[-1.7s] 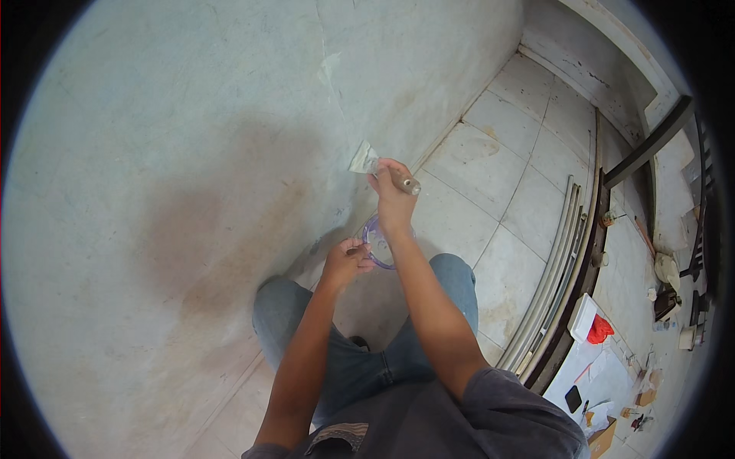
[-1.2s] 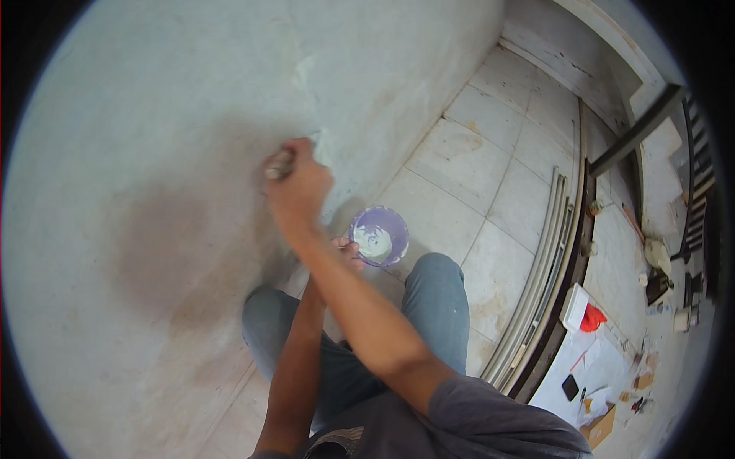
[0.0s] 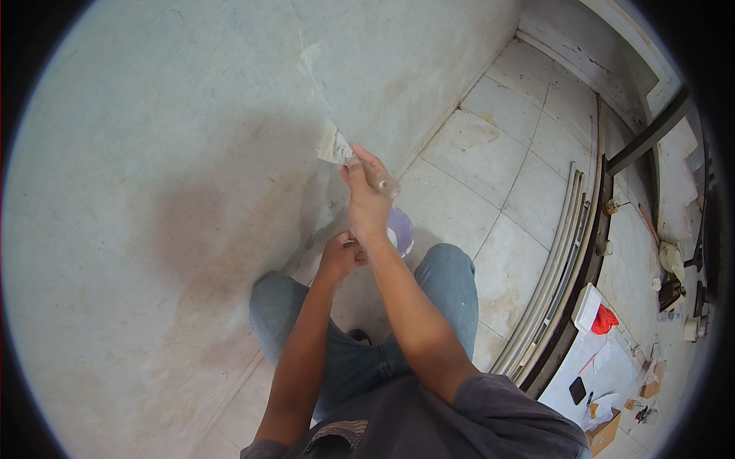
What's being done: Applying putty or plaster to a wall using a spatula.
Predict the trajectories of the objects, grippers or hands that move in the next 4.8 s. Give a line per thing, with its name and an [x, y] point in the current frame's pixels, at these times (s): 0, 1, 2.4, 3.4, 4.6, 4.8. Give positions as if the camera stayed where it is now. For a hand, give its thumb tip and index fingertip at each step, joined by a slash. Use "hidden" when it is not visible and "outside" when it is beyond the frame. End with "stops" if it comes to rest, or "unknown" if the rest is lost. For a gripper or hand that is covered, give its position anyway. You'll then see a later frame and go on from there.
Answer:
putty knife with wooden handle: [354, 161] [340, 160] [354, 175] [374, 149] [358, 61] [352, 33]
right hand: [355, 162]/[353, 150] [341, 159]/[339, 147] [360, 173]/[356, 163] [380, 144]/[375, 138] [358, 53]/[352, 50] [366, 24]/[357, 21]

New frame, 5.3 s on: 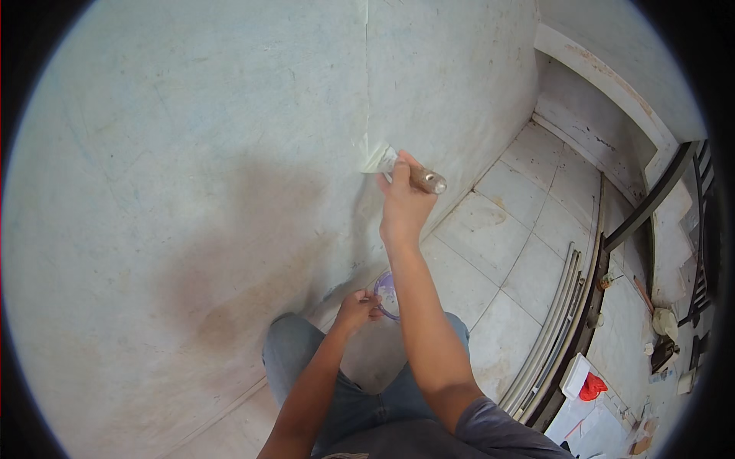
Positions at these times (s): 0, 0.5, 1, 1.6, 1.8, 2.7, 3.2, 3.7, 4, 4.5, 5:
putty knife with wooden handle: [402, 168] [418, 150] [429, 154] [422, 180] [417, 170] [406, 132] [420, 170] [382, 184] [395, 161] [410, 129] [404, 175]
purple plastic bowl of putty: [390, 295] [393, 294] [390, 293] [215, 353] [180, 356] [222, 310] [220, 308] [213, 307] [220, 308] [222, 303] [220, 298]
left hand: [379, 297]/[378, 300] [377, 295]/[375, 297] [368, 300]/[367, 302] [149, 352]/[147, 359] [115, 350]/[120, 357] [145, 299]/[143, 309] [143, 290]/[147, 301] [143, 291]/[145, 298] [147, 292]/[145, 301] [154, 292]/[155, 302] [158, 297]/[160, 303]
right hand: [403, 160]/[399, 155] [427, 145]/[417, 137] [439, 149]/[427, 143] [432, 169]/[419, 174] [420, 155]/[410, 162] [406, 117]/[405, 135] [418, 153]/[411, 166] [381, 172]/[380, 175] [394, 149]/[391, 153] [425, 124]/[413, 127] [415, 162]/[402, 181]

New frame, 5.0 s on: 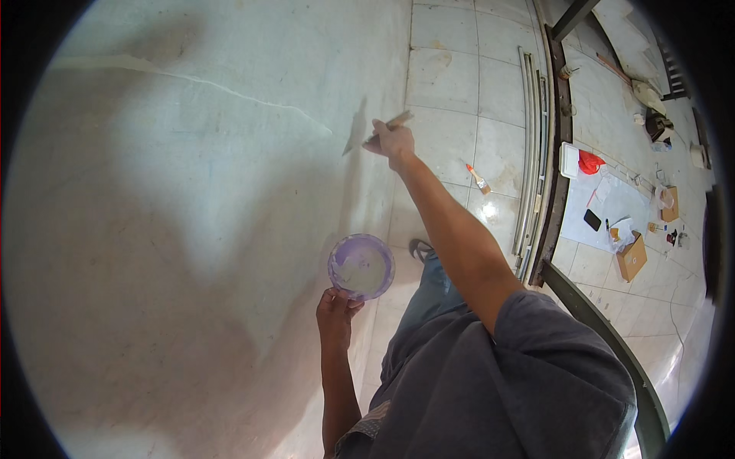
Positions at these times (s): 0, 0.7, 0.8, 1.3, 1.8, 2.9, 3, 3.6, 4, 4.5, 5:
putty knife with wooden handle: [376, 132] [360, 87] [395, 89] [426, 148] [433, 146] [400, 232] [399, 239] [411, 202] [429, 154] [382, 120] [346, 109]
purple plastic bowl of putty: [361, 266] [359, 272] [365, 266] [377, 213] [373, 209] [379, 202] [379, 203] [393, 210] [382, 223] [357, 252] [360, 255]
left hand: [342, 291]/[343, 292] [344, 294]/[346, 295] [346, 294]/[348, 295] [357, 249]/[361, 248] [358, 242]/[364, 239] [365, 240]/[368, 236] [364, 239]/[368, 237] [368, 237]/[373, 236] [360, 252]/[362, 249] [338, 281]/[342, 282] [343, 286]/[347, 286]
right hand: [376, 121]/[376, 134] [367, 75]/[370, 84] [387, 82]/[382, 88] [433, 138]/[420, 132] [435, 133]/[424, 140] [414, 234]/[379, 225] [414, 238]/[383, 228] [413, 222]/[401, 217] [432, 143]/[415, 145] [373, 113]/[370, 122] [343, 100]/[349, 111]

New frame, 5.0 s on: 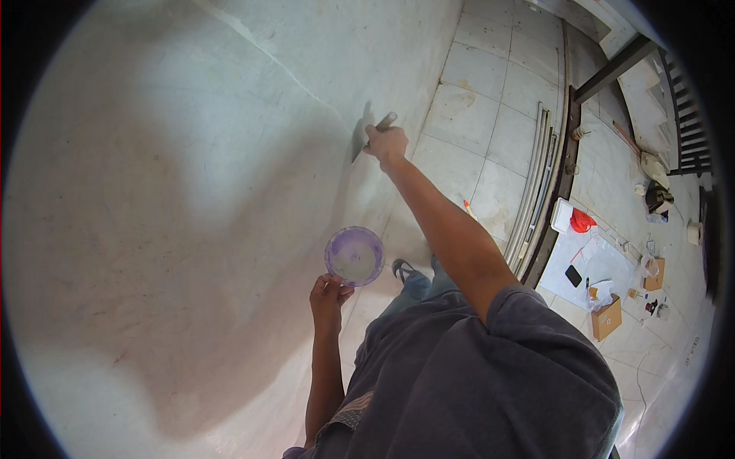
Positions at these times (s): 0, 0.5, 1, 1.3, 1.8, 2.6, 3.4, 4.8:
putty knife with wooden handle: [371, 137] [401, 136] [387, 157] [386, 157] [381, 155] [368, 121] [401, 147] [400, 159]
purple plastic bowl of putty: [355, 256] [355, 256] [350, 262] [351, 264] [352, 262] [351, 263] [352, 267] [345, 273]
left hand: [336, 278]/[339, 279] [335, 275]/[336, 278] [330, 282]/[331, 285] [332, 282]/[332, 284] [333, 280]/[332, 283] [330, 283]/[331, 285] [333, 285]/[333, 288] [326, 290]/[326, 293]
right hand: [370, 129]/[372, 138] [391, 130]/[390, 134] [382, 156]/[381, 151] [382, 155]/[379, 149] [388, 155]/[381, 150] [363, 115]/[365, 124] [396, 142]/[393, 141] [402, 159]/[398, 153]

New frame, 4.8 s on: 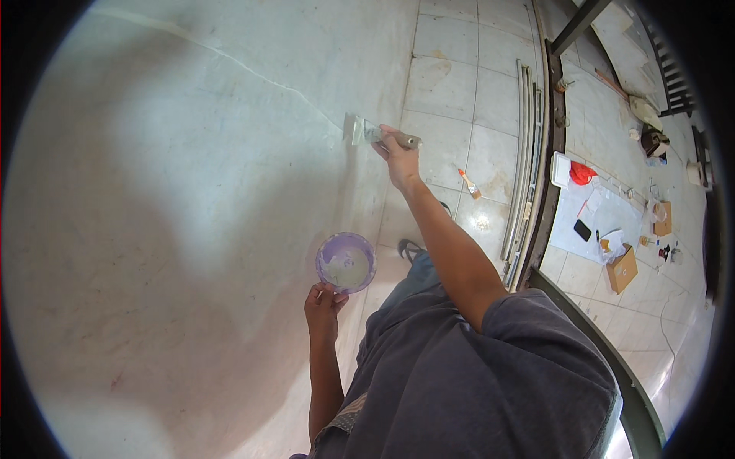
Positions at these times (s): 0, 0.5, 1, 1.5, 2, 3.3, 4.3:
putty knife with wooden handle: [382, 134] [370, 139] [375, 146] [359, 119] [349, 97] [365, 139] [370, 150]
right hand: [384, 133]/[379, 128] [367, 136]/[363, 131] [382, 137]/[378, 139] [357, 110]/[360, 117] [350, 86]/[351, 94] [366, 136]/[361, 132] [372, 145]/[368, 143]

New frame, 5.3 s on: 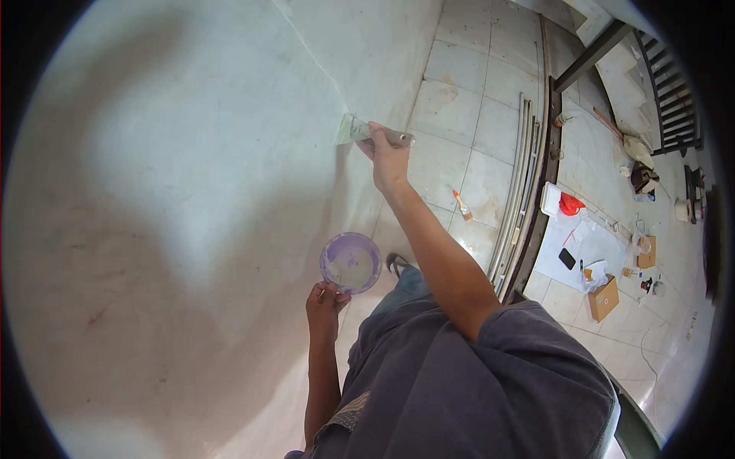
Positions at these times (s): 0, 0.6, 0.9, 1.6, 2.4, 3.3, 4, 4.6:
putty knife with wooden handle: [374, 133] [374, 121] [406, 124] [469, 175] [461, 188] [434, 206] [426, 204] [426, 175]
purple plastic bowl of putty: [350, 263] [353, 259] [349, 261] [344, 264] [370, 252] [377, 242] [379, 239] [393, 197]
left hand: [332, 283]/[333, 286] [337, 278]/[338, 280] [332, 280]/[334, 283] [332, 290]/[332, 290] [355, 269]/[354, 263] [370, 242]/[363, 238] [379, 241]/[369, 235] [382, 207]/[379, 206]
right hand: [375, 128]/[369, 125] [390, 119]/[379, 110] [425, 120]/[409, 113] [482, 175]/[470, 169] [465, 185]/[456, 183] [438, 204]/[429, 201] [433, 204]/[424, 200] [435, 178]/[428, 173]

